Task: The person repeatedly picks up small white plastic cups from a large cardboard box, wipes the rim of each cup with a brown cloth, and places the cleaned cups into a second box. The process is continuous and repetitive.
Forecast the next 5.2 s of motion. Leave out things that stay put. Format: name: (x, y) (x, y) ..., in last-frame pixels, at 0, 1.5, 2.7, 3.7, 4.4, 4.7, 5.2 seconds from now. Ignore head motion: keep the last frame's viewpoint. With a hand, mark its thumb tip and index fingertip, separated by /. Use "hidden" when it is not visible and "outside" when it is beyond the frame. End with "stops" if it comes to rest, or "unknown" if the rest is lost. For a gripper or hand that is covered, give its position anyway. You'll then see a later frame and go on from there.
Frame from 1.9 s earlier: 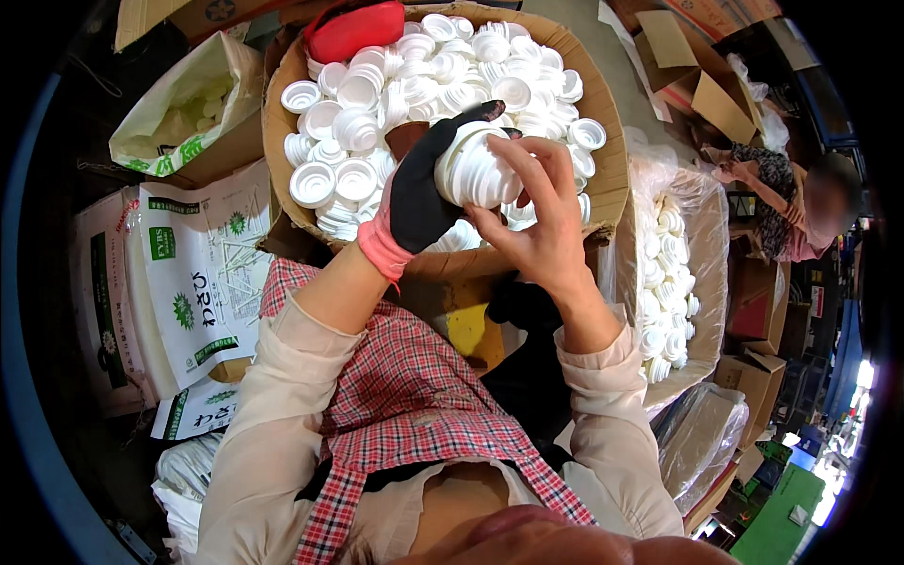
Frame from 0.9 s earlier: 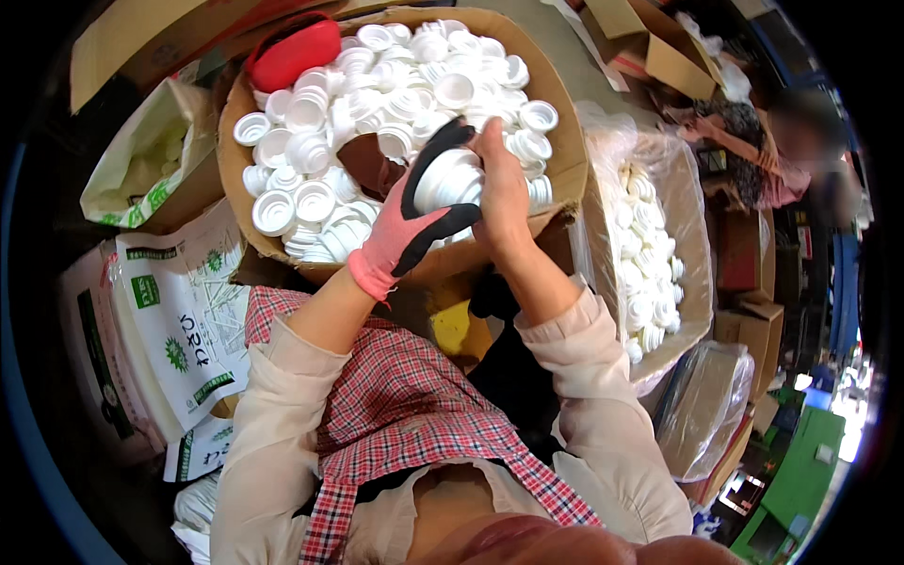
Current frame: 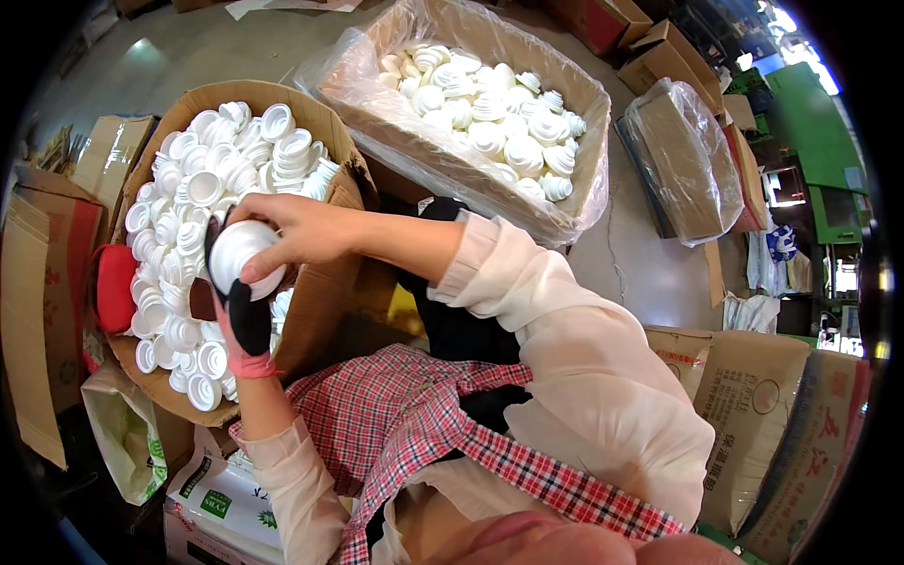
white plastic cup with ribbed insert fitted: (246, 257) (519, 167) (525, 170) hidden hidden hidden hidden
left hand: (240, 275)/(221, 239) (259, 256)/(266, 239) (268, 264)/(265, 250) (273, 275)/(281, 267) (232, 267)/(233, 255) stops
right hand: (248, 272)/(236, 231) (508, 168)/(521, 149) (567, 137)/(583, 132) (291, 334)/(270, 333) (159, 239)/(116, 174) (112, 185)/(55, 138) (160, 108)/(141, 39)

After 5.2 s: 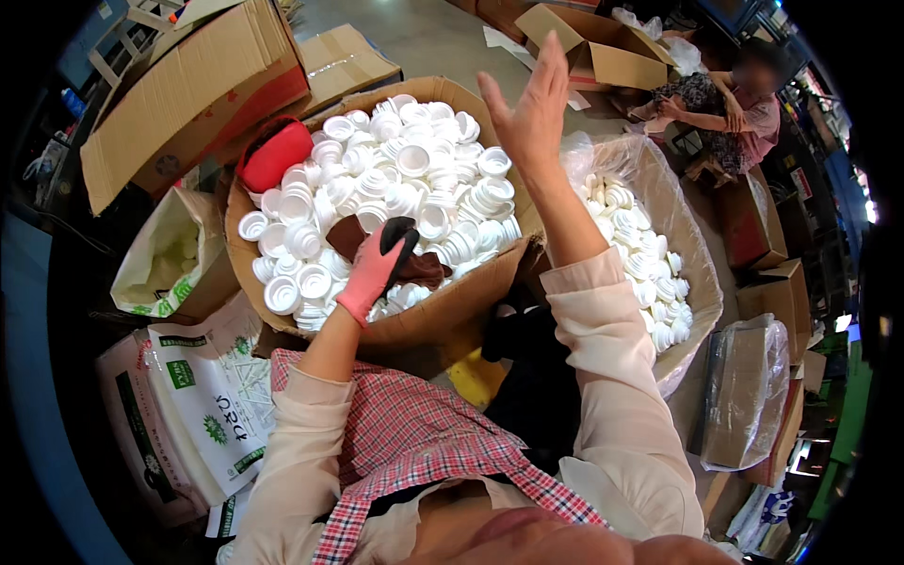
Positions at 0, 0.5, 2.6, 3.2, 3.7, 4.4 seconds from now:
shallow cream plastic cup: hidden hidden (283, 326) (348, 268) stops
shallow cream plastic cup: hidden hidden hidden (119, 397) (127, 405) (237, 252)
left hand: (410, 235)/(411, 227) (374, 218)/(372, 211) (275, 332)/(258, 326) (174, 338)/(153, 336) (135, 383)/(128, 383) (257, 262)/(264, 238)
right hand: (472, 86)/(512, 33) (422, 239)/(408, 216) (410, 310)/(415, 310) (410, 293)/(424, 301) (415, 303)/(419, 301) (421, 219)/(418, 222)

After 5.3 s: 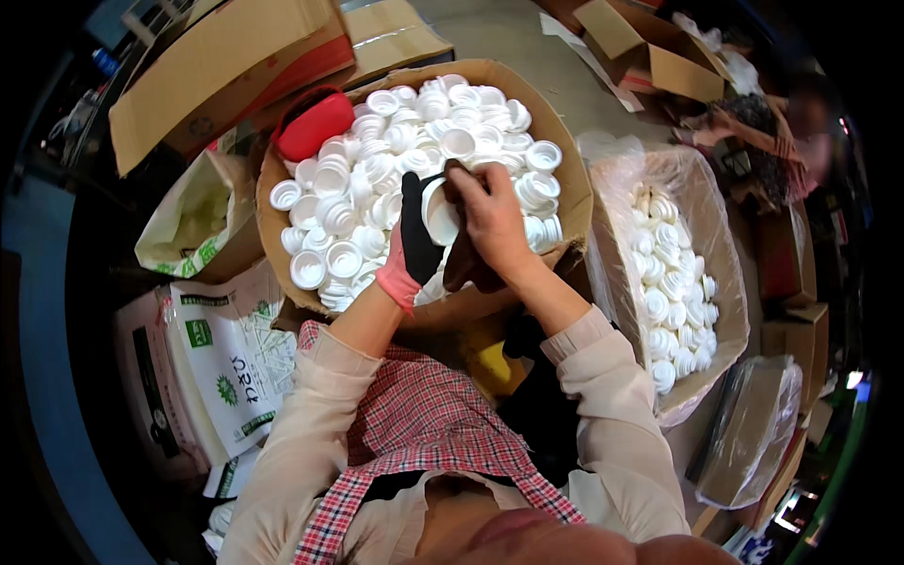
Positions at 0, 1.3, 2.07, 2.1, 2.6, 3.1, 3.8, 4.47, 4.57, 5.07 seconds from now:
brown cloth: (466, 247) (495, 237) (435, 267) (433, 269) (495, 235) (495, 238) (429, 284) (498, 242) (500, 238) (445, 213)
shallow cream plastic cup: (379, 248) (379, 248) (379, 248) (379, 248) (379, 248) (386, 226) (396, 193) (363, 186) stops
shallow cream plastic cup: (442, 212) hidden hidden hidden hidden hidden hidden hidden hidden (433, 231)
shallow cream plastic cup: hidden hidden (427, 189) (425, 191) (360, 233) (345, 258) stops
left hand: (432, 194)/(457, 180) (444, 249)/(438, 219) (429, 198)/(433, 167) (425, 194)/(430, 167) (391, 242)/(392, 221) (438, 211)/(440, 187) (391, 187)/(389, 167) (414, 250)/(422, 232) (420, 238)/(422, 212) (446, 217)/(450, 192)
right hand: (455, 197)/(451, 175) (493, 196)/(485, 187) (434, 216)/(435, 205) (429, 227)/(430, 214) (486, 209)/(489, 189) (483, 207)/(483, 195) (426, 255)/(428, 247) (490, 220)/(485, 215) (494, 215)/(486, 212) (453, 228)/(452, 211)

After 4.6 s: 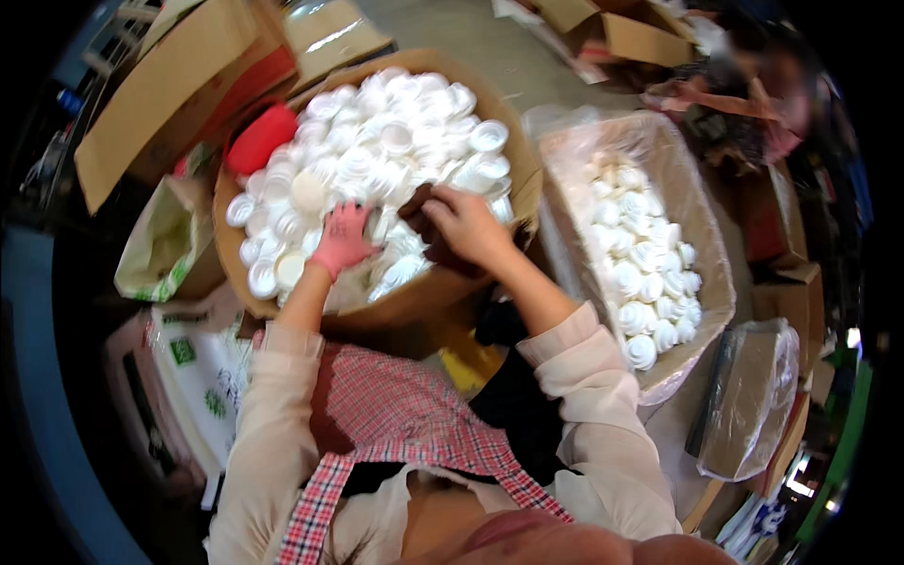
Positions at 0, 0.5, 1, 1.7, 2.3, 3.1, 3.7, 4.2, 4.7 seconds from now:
brown cloth: (432, 230) (383, 208) (415, 176) (441, 236) stops
shallow cream plastic cup: hidden (370, 227) (351, 195) (337, 195) (356, 210) (353, 209) (349, 208) (363, 211) (385, 187)
white ribbed plastic insert: hidden hidden hidden (500, 179) (400, 201) (366, 209) (362, 210) (370, 214) (394, 186)
left hand: (371, 236)/(371, 210) (381, 214)/(384, 188) (338, 188)/(359, 166) (294, 188)/(350, 157) (377, 221)/(370, 186) (386, 229)/(352, 171) (349, 210)/(351, 167) (364, 223)/(367, 176) (387, 200)/(381, 179)
right hand: (429, 206)/(423, 204) (391, 224)/(387, 208) (424, 191)/(412, 166) (510, 177)/(507, 160) (405, 188)/(395, 165) (375, 244)/(370, 182) (372, 245)/(365, 184) (368, 243)/(377, 178) (405, 170)/(408, 158)

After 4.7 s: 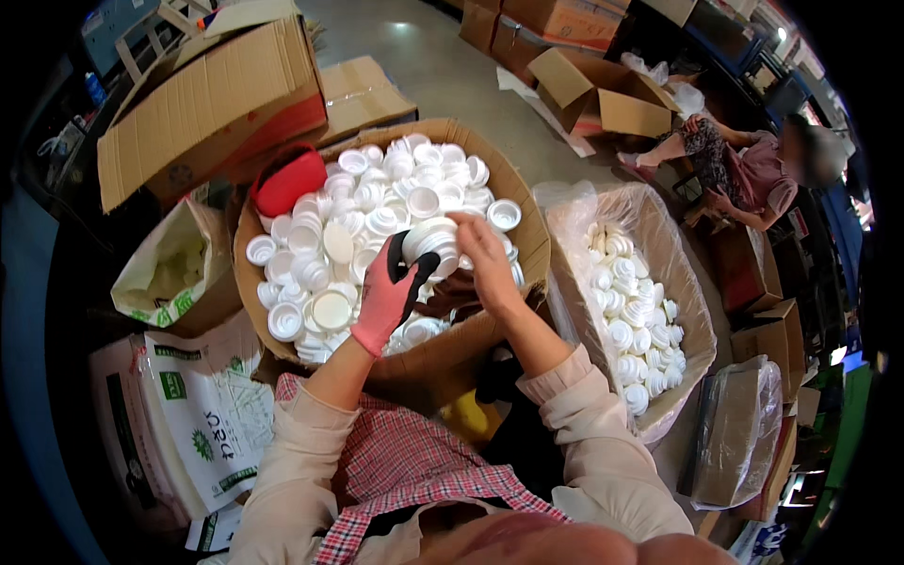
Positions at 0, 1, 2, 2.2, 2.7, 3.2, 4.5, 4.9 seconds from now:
shallow cream plastic cup: (428, 247) (572, 279) (478, 307) (644, 316) hidden hidden hidden hidden
shallow cream plastic cup: hidden (409, 302) (409, 302) (409, 302) (409, 302) (347, 273) (390, 258) (410, 267)
white ribbed plastic insert: (436, 247) (570, 281) (486, 315) (644, 314) hidden hidden hidden hidden
white ribbed plastic insert: hidden hidden hidden hidden hidden (398, 287) (446, 245) (413, 272)
left hand: (429, 259)/(422, 240) (427, 268)/(435, 252) (465, 290)/(470, 275) (425, 271)/(434, 255) (346, 240)/(358, 226) (331, 262)/(343, 254) (404, 272)/(399, 233) (431, 293)/(411, 240)
right hand: (452, 233)/(449, 223) (559, 292)/(570, 268) (483, 342)/(498, 281) (623, 322)/(648, 304) (592, 288)/(609, 263) (389, 309)/(404, 301) (452, 272)/(458, 211) (425, 300)/(417, 254)

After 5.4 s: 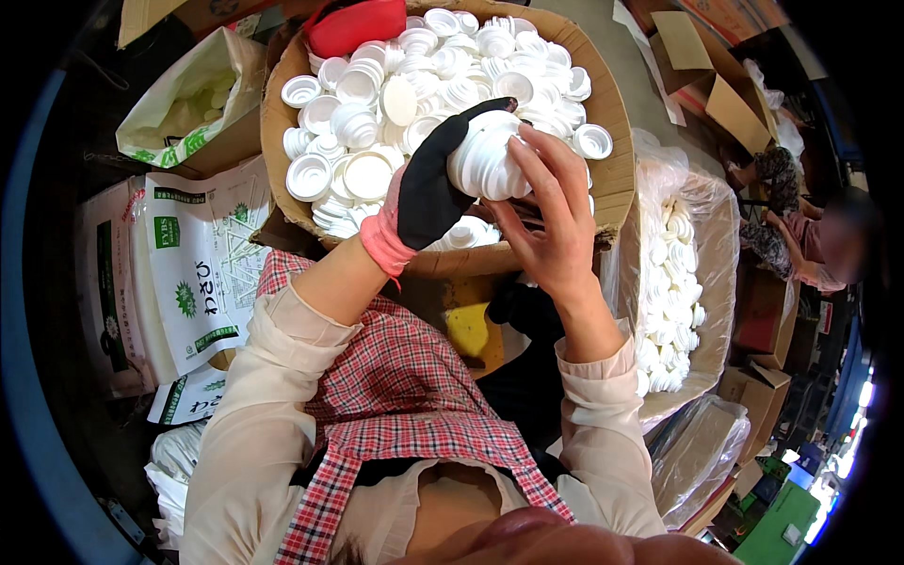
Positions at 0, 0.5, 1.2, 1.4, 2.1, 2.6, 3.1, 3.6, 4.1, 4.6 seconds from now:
shallow cream plastic cup: (367, 175) (367, 175) (367, 175) (367, 175) (367, 175) (367, 168) (360, 119) (366, 131) (430, 122) (472, 149)
shallow cream plastic cup: (483, 151) (509, 175) (518, 160) (513, 158) (678, 227) hidden hidden hidden hidden hidden
white ribbed plastic insert: (497, 161) (527, 178) (533, 164) (526, 161) (689, 232) hidden hidden hidden hidden hidden
white ribbed plastic insert: hidden hidden hidden hidden hidden hidden (445, 130) (491, 145) (566, 150) (488, 165)
left hand: (489, 159)/(496, 114) (533, 211)/(533, 134) (509, 179)/(499, 146) (499, 167)/(489, 145) (432, 138)/(423, 118) (364, 164)/(359, 142) (359, 126)/(367, 96) (344, 120)/(421, 70) (366, 74)/(446, 63) (439, 112)/(503, 103)
right hand: (504, 201)/(514, 144) (590, 142)/(528, 148) (574, 119)/(540, 142) (572, 114)/(532, 127) (672, 232)/(691, 221) (632, 197)/(638, 189) (449, 140)/(465, 144) (516, 166)/(526, 132) (579, 202)/(604, 129) (485, 206)/(511, 145)

